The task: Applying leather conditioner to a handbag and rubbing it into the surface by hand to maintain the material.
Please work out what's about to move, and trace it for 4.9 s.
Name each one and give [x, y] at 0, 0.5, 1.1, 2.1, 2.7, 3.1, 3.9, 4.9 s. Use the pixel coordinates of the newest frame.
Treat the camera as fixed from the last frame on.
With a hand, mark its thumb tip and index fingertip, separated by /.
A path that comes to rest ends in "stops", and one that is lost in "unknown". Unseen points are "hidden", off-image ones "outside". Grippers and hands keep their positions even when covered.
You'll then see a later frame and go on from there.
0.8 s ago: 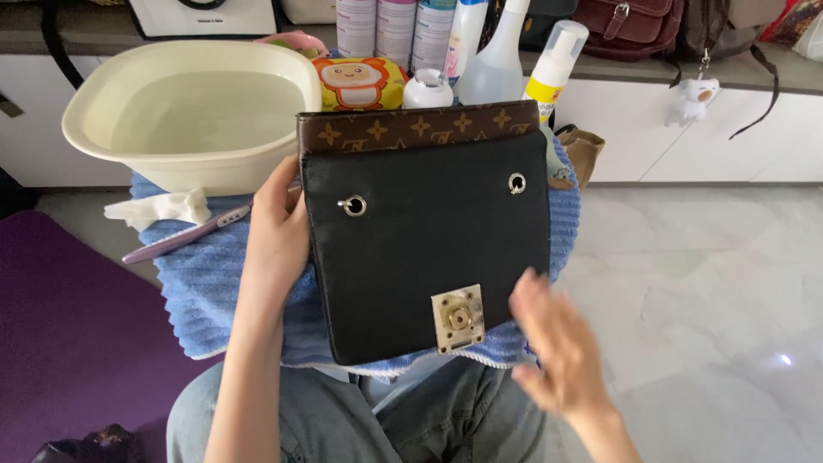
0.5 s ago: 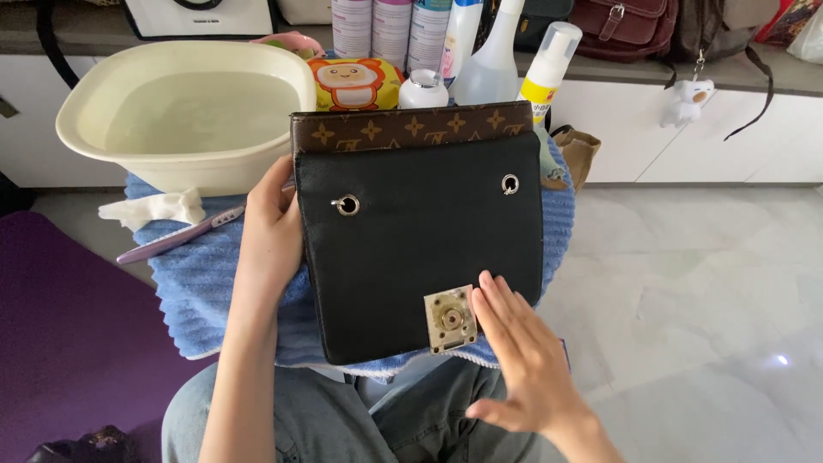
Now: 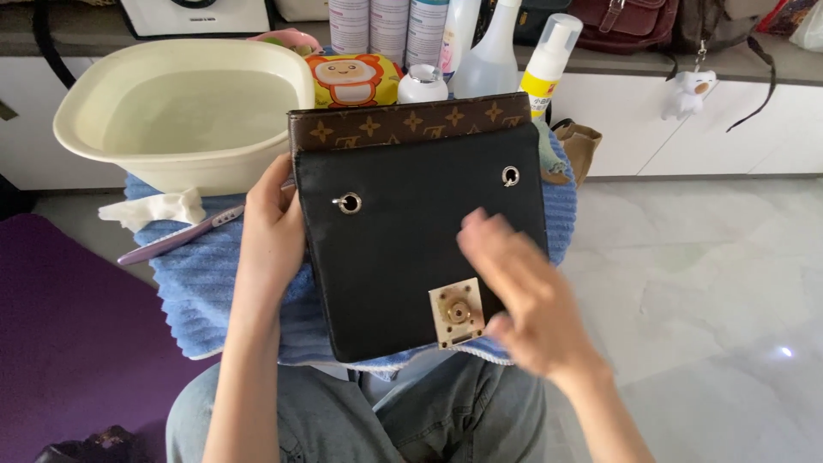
left hand: [316, 178]/[333, 156] [316, 180]/[331, 167] [309, 183]/[318, 188] [306, 187]/[316, 183] [311, 191]/[322, 181] [310, 183]/[324, 173] [309, 185]/[326, 166] [308, 185]/[326, 166]
right hand: [487, 324]/[469, 233] [500, 269]/[506, 192] [450, 209]/[479, 126] [321, 265]/[307, 168] [314, 248]/[324, 150] [480, 189]/[491, 125] [380, 303]/[378, 197] [437, 281]/[436, 196]

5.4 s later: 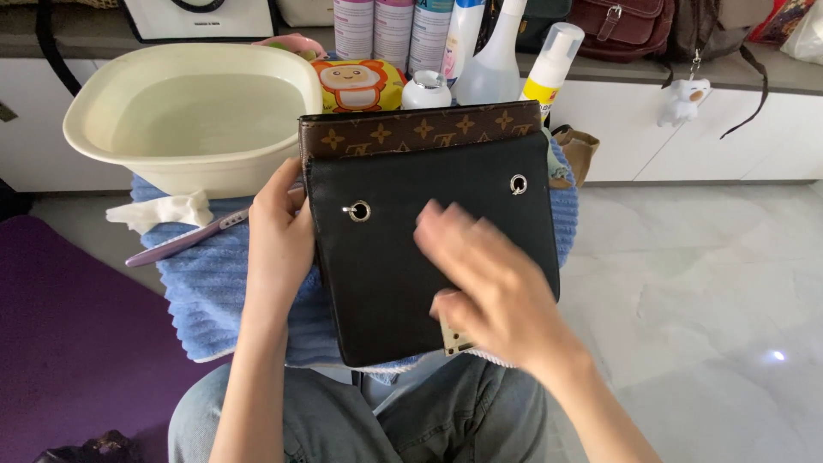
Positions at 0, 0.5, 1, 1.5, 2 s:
right hand: [429, 305]/[416, 237] [375, 334]/[363, 250] [481, 307]/[481, 243] [498, 344]/[510, 258] [531, 239]/[539, 162]

